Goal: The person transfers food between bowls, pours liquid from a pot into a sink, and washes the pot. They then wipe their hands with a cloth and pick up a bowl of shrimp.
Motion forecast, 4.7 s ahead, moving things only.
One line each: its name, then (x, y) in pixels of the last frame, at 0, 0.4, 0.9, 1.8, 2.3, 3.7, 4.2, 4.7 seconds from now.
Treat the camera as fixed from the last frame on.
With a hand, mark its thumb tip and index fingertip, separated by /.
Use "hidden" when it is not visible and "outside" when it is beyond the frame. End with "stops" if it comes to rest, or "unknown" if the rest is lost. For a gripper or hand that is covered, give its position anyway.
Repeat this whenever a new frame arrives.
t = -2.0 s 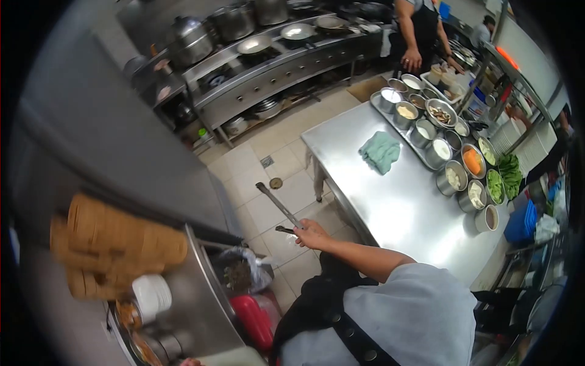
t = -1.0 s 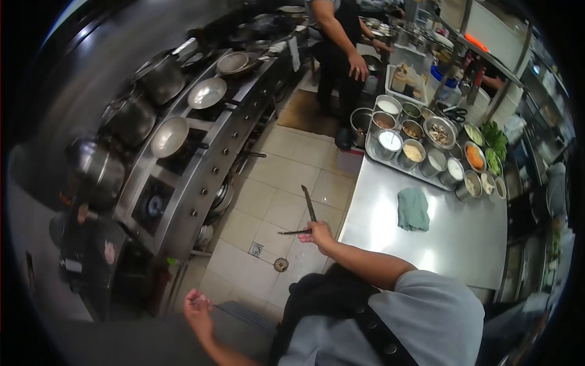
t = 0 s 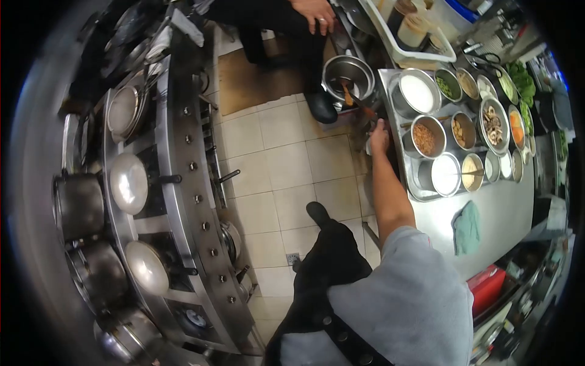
white cloth: hidden hidden hidden (390, 293) (388, 307) (439, 327) hidden hidden
left hand: (274, 341)/(275, 342) (242, 301)/(243, 302) (247, 308)/(247, 307) (363, 304)/(362, 295) (384, 312)/(381, 310) (444, 327)/(444, 319) (492, 283)/(491, 277) (526, 274)/(526, 270)
right hand: (377, 120)/(374, 130) (376, 228)/(374, 234) (394, 281)/(413, 282) (399, 290)/(396, 284) (387, 312)/(385, 308) (455, 323)/(453, 320) (476, 312)/(473, 311) (510, 302)/(508, 301)

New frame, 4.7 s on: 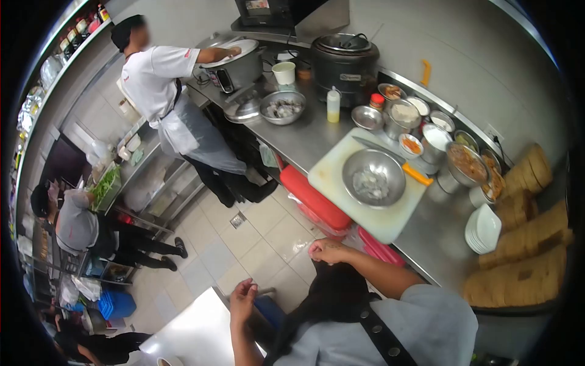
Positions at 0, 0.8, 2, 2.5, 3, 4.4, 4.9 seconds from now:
left hand: (254, 284)/(251, 279) (203, 236)/(202, 236) unknown
right hand: (311, 254)/(313, 254) (256, 117)/(261, 109) unknown

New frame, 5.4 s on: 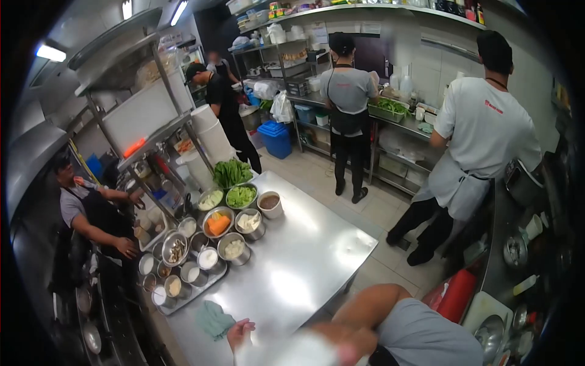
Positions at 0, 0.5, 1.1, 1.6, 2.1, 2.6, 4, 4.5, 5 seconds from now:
white paper towel: (288, 351) outside (201, 323) (243, 282) (243, 220) (222, 273) (245, 269) (234, 277) (241, 269)
left hand: (249, 322)/(249, 318) (241, 335)/(240, 332) (246, 330)/(243, 325) (247, 323)/(243, 317) (225, 306)/(225, 300) (206, 280)/(205, 260) (167, 272)/(176, 254) (148, 258)/(159, 231) (256, 261)/(254, 251)
right hand: outside outside outside (302, 350)/(286, 349) (271, 184)/(238, 189) (231, 307)/(214, 271) (260, 283)/(246, 263) (228, 290)/(226, 245) (249, 309)/(233, 291)

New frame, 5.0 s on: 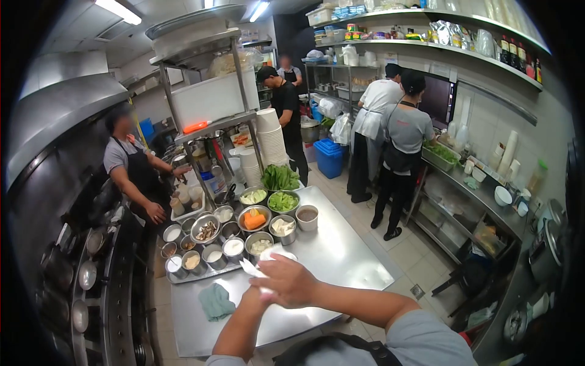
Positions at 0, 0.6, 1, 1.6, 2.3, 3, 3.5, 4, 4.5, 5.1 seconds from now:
white paper towel: (265, 263) (257, 261) (246, 272) (314, 307) (260, 275) (258, 280) (253, 293) (252, 283) (293, 283) (341, 280)
left hand: (281, 261)/(282, 252) (233, 254)/(258, 236) (233, 261)/(252, 245) (332, 277)/(347, 275) (275, 262)/(283, 252) (274, 263)/(276, 257) (244, 271)/(273, 263) (246, 271)/(266, 261) (299, 296)/(304, 286) (342, 295)/(341, 306)
right hand: (260, 297)/(253, 278) (257, 307)/(255, 260) (250, 299)/(245, 254) (335, 209)/(259, 205) (259, 295)/(244, 262) (275, 322)/(264, 258) (291, 289)/(266, 249) (258, 289)/(253, 265) (260, 282)/(261, 272) (341, 285)/(330, 283)

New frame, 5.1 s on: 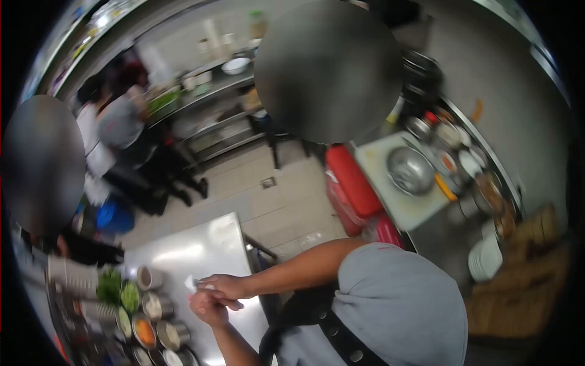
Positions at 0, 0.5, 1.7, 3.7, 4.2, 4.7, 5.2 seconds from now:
white paper towel: (195, 285) (251, 211) (269, 228) hidden outside (331, 354) (405, 300)
left hand: (207, 294)/(224, 293) (239, 204)/(242, 195) (258, 244)/(256, 237) outside outside (328, 351)/(329, 347) (321, 352)/(315, 344)
right hand: (203, 284)/(200, 293) (261, 193)/(245, 192) (271, 192)/(254, 209) unknown

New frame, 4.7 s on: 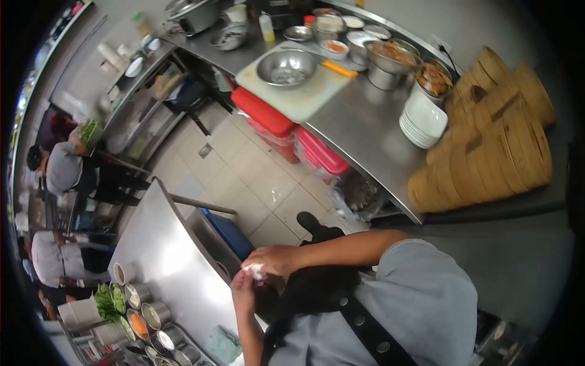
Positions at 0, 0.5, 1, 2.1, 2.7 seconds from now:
white paper towel: (255, 272) (355, 198) hidden hidden hidden
steel bowl of peeled shrimp: (286, 68) (286, 68) (286, 68) (260, 65) (294, 74)
left hand: (252, 269)/(257, 265) (251, 274)/(248, 268) (224, 259)/(225, 256) (192, 138)/(194, 140) (210, 74)/(214, 77)
right hand: (262, 272)/(246, 267) (355, 203)/(358, 212) (275, 116)/(274, 129) (266, 69)/(266, 74) (303, 75)/(306, 87)

